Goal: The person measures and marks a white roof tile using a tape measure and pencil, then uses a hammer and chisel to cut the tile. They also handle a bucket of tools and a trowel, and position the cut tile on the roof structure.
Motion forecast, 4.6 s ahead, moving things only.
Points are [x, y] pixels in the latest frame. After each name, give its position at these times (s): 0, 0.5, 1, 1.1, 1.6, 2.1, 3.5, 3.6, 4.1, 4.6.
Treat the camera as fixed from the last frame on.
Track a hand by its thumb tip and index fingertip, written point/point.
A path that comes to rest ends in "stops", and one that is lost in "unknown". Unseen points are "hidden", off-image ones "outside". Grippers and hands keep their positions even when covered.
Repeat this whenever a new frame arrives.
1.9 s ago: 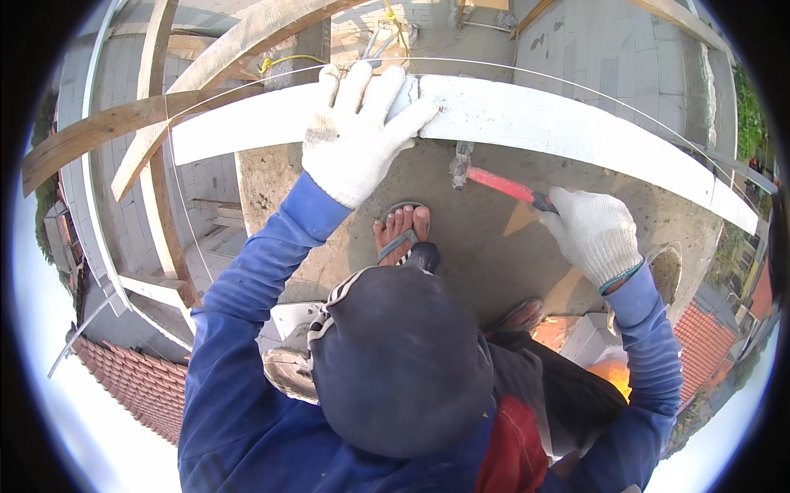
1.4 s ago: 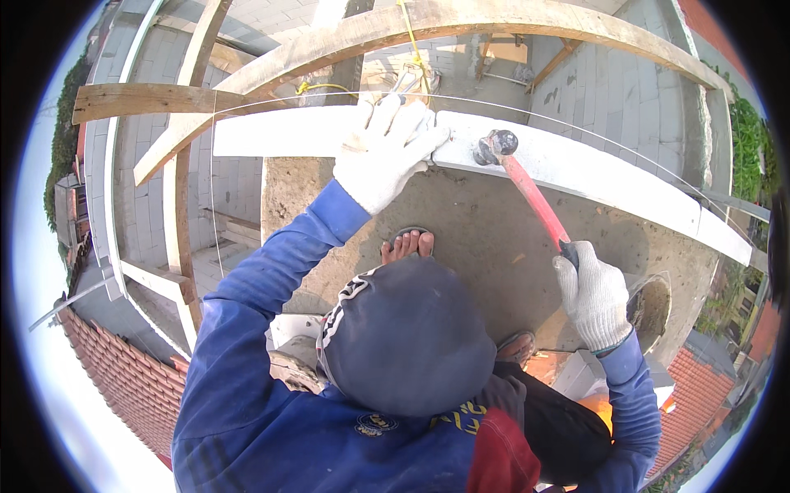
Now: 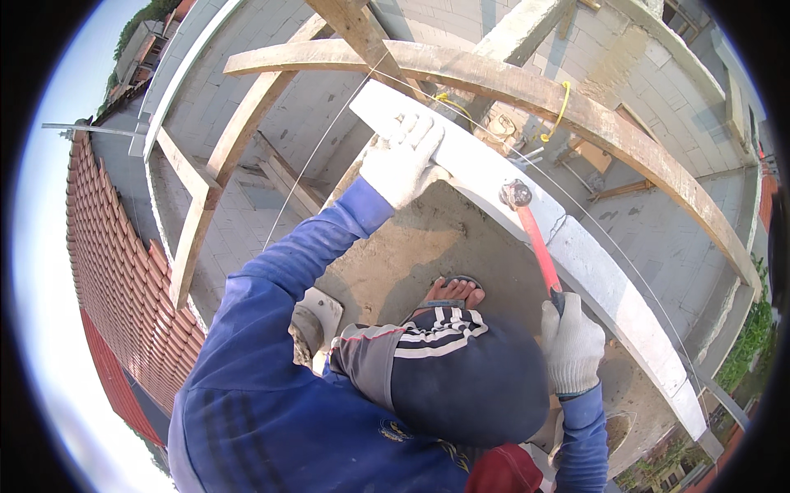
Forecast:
red-handled hammer: [535, 240] [401, 97] [549, 173] [638, 278] hidden outside outside outside outside outside
left hand: [441, 175]/[437, 129] [444, 176]/[437, 133] [439, 175]/[432, 128] [448, 172]/[443, 126] [567, 216]/[598, 181] [670, 270]/[708, 260] [623, 382]/[649, 371] [623, 383]/[650, 373] [621, 399]/[652, 392] [603, 441]/[634, 427]
right hand: [549, 305]/[564, 305] [446, 168]/[465, 161] [582, 279]/[594, 259] [634, 368]/[648, 351] outside outside outside outside [522, 491]/outside outside

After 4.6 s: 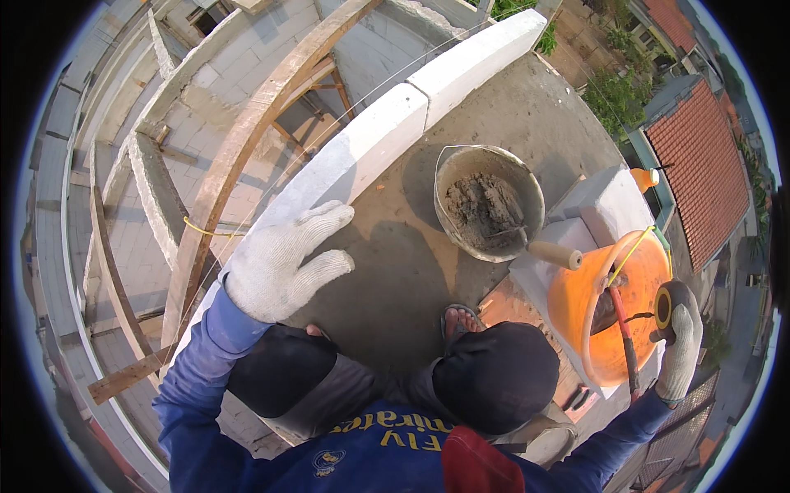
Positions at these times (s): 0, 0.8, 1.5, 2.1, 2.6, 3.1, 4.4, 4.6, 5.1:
black and yellow tape measure: [668, 308] [361, 330] [379, 319] [362, 312] [239, 274] hidden outside [321, 39] [372, 174]
grey bucket of coarse mortar with trowel: [489, 203] [496, 205] [510, 188] [518, 164] [523, 157] stops
grey bucket of smooth mortar: hidden hidden hidden hidden hidden outside outside outside [323, 474]
left hand: [344, 268]/[343, 215] [331, 283]/[366, 292] [350, 278]/[382, 275] [330, 290]/[357, 265] [193, 284]/[234, 228] [323, 307]/[312, 243] outside outside outside
right hand: [672, 306]/[668, 288] [427, 172]/[439, 155] [527, 162]/[552, 159] [497, 162]/[517, 151] [241, 310]/[212, 257] [270, 86]/[275, 90] [295, 155]/[305, 143] [295, 165]/[305, 154] [318, 184]/[330, 171]

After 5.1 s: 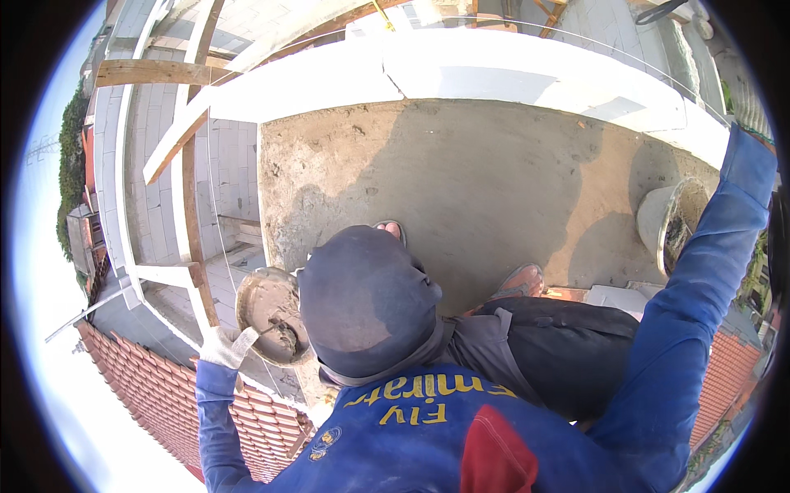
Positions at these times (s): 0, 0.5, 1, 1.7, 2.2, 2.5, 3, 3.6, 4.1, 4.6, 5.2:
black and yellow tape measure: [639, 122] [558, 231] [541, 274] hidden hidden hidden hidden hidden hidden hidden hidden
grey bucket of smooth mortar: [274, 317] [287, 198] [439, 171] [611, 214] [599, 202] stops
stained white square tile: [289, 307] [289, 307] [289, 307] [289, 307] [289, 307] [289, 307] [305, 307] [313, 311] [252, 258] [292, 177] [236, 200]
left hand: [248, 340]/[239, 362] [258, 242]/[228, 254] [414, 182]/[381, 176] [654, 250]/[630, 235] [535, 250]/[520, 242] [300, 212]/[309, 220] [304, 298]/[276, 302] [300, 313]/[292, 308] [262, 268]/[260, 258] [311, 157]/[304, 158] [260, 209]/[251, 208]
right hand: [583, 70]/[583, 71] [536, 212]/[531, 208] [557, 256]/[553, 258] [561, 287]/[564, 286] [563, 282]/[567, 281] [548, 250]/[552, 247] [518, 231]/[520, 233] [526, 240]/[523, 247] [530, 244]/[524, 253] [525, 254]/[517, 264] [526, 250]/[518, 263]

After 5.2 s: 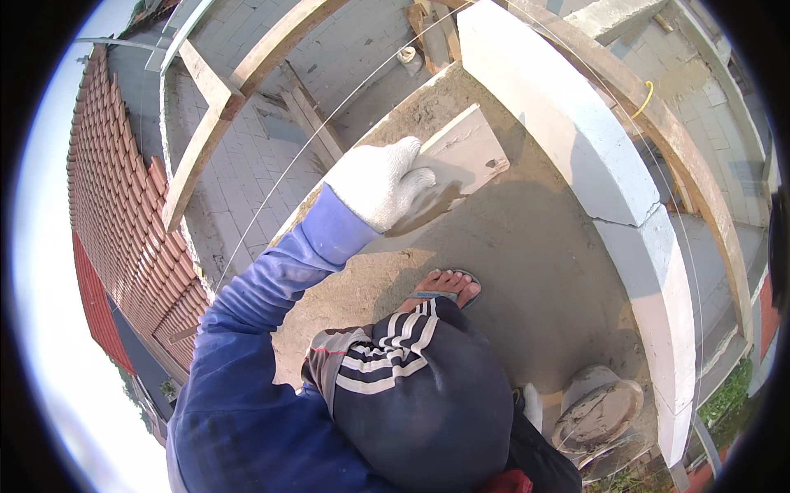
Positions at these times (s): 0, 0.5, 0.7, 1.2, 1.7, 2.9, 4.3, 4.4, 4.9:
black and yellow tape measure: hidden hidden hidden hidden [527, 399] hidden [449, 279] [428, 281] [343, 270]
stained white square tile: [447, 166] [376, 79] [390, 144] [393, 207] [458, 197] [569, 345] [549, 307] [548, 308] [545, 300]
left hand: [425, 175]/[413, 157] [361, 116]/[346, 107] [376, 142]/[364, 129] [375, 203]/[365, 190] [414, 189]/[421, 173] [549, 343]/[523, 338] [490, 258]/[466, 266] [472, 256]/[448, 265] [374, 257]/[370, 267]
right hand: [530, 389]/[515, 391] [530, 390]/[516, 392] [531, 389]/[517, 391] [528, 388]/[518, 389] [546, 388]/[531, 383] [536, 381]/[523, 374] [526, 301]/[550, 294] [524, 299]/[549, 293] [524, 301]/[556, 293]

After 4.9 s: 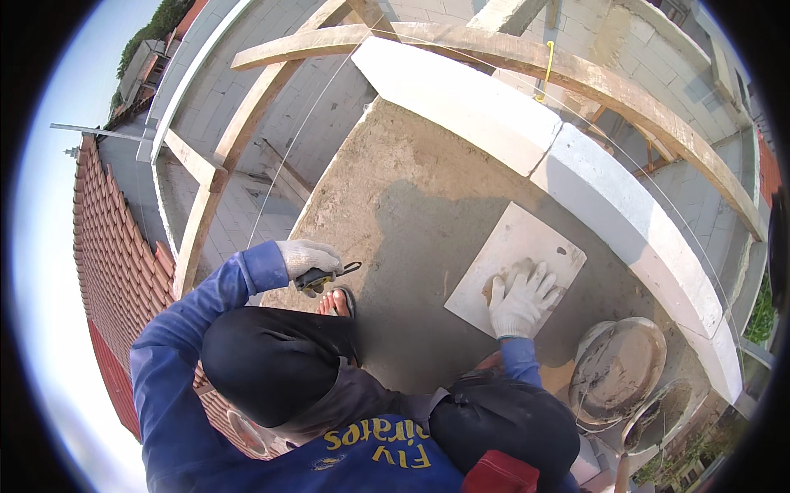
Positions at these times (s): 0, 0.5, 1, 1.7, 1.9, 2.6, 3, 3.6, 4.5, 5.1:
black and yellow tape measure: [312, 280] [366, 310] [337, 283] [284, 323] [282, 319] [285, 299] [276, 324] stops
stained white square tile: [515, 271] [481, 267] stops
left hand: [334, 263]/[336, 275] [360, 282]/[376, 299] [331, 270]/[342, 265] [291, 317]/[292, 321] [284, 317]/[288, 319] [286, 294]/[289, 300] [276, 317]/[278, 325] stops
right hand: [499, 282]/[529, 265] [526, 307]/[537, 267] [340, 272]/[354, 271] [426, 149]/[431, 154] [388, 155]/[391, 160] [377, 160]/[382, 166] [381, 156]/[393, 161] [358, 163]/[375, 164] [297, 268]/[306, 262] [337, 239]/[349, 250]

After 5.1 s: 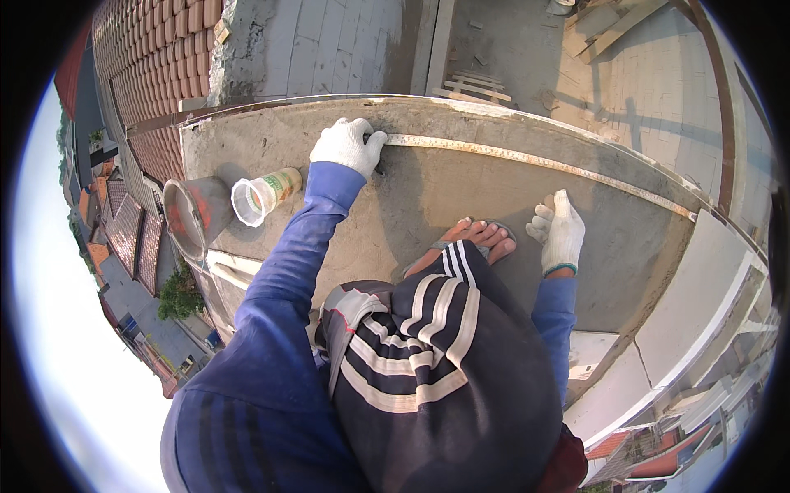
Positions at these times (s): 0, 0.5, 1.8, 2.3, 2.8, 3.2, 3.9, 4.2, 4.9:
black and yellow tape measure: [369, 138] [359, 139] hidden outside outside outside outside outside outside
right hand: [562, 189]/[547, 199] [582, 196]/[566, 191] [480, 141]/[477, 123] [469, 120]/[463, 117] [457, 115]/[445, 108] [455, 109]/[433, 99] [507, 149]/[491, 144] [506, 148]/[493, 148] [538, 175]/[521, 165]

